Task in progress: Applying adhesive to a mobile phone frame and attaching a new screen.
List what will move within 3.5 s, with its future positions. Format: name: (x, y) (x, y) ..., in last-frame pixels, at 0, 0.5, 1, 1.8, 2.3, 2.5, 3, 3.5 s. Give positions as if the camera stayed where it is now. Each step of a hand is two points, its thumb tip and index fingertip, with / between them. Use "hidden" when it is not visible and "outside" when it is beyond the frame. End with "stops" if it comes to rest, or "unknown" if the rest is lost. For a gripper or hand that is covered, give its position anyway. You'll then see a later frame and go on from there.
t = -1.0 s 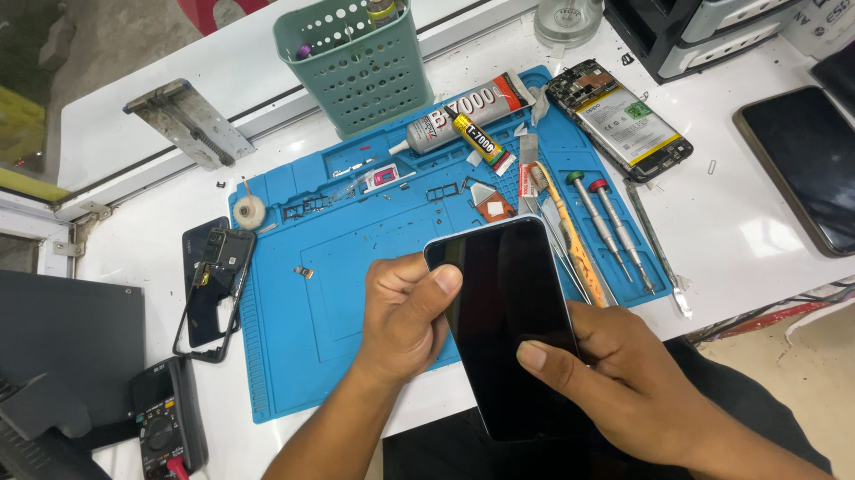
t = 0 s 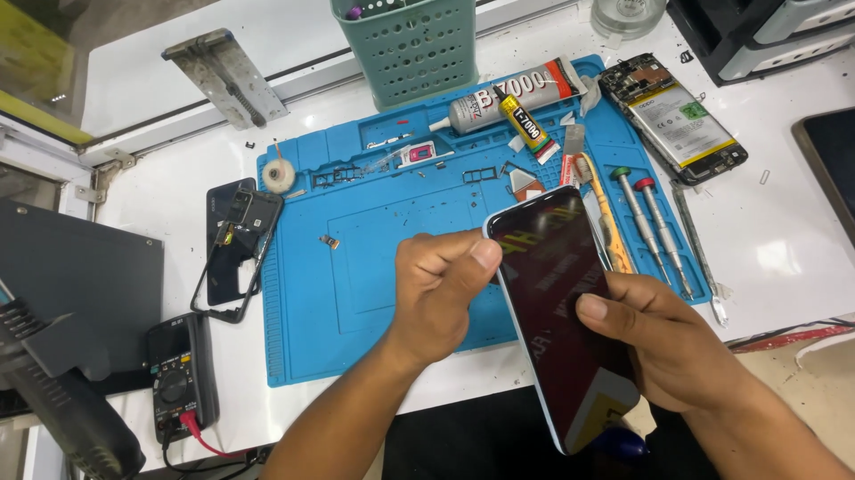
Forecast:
smartphone with light blue frame: (562, 317) (565, 324) (574, 330) (587, 346) (557, 317) (553, 313) (551, 303) (553, 301)
left hand: (491, 247)/(451, 292) (495, 252)/(475, 302) (500, 262)/(532, 285) (522, 299)/(525, 256) (499, 281)/(527, 264) (501, 281)/(524, 262) (496, 283)/(528, 260) (501, 289)/(529, 254)
right hand: (580, 301)/(568, 321) (589, 302)/(610, 322) (598, 305)/(589, 326) (605, 317)/(596, 340) (586, 315)/(576, 329) (582, 316)/(582, 335) (577, 317)/(572, 329) (573, 321)/(564, 329)

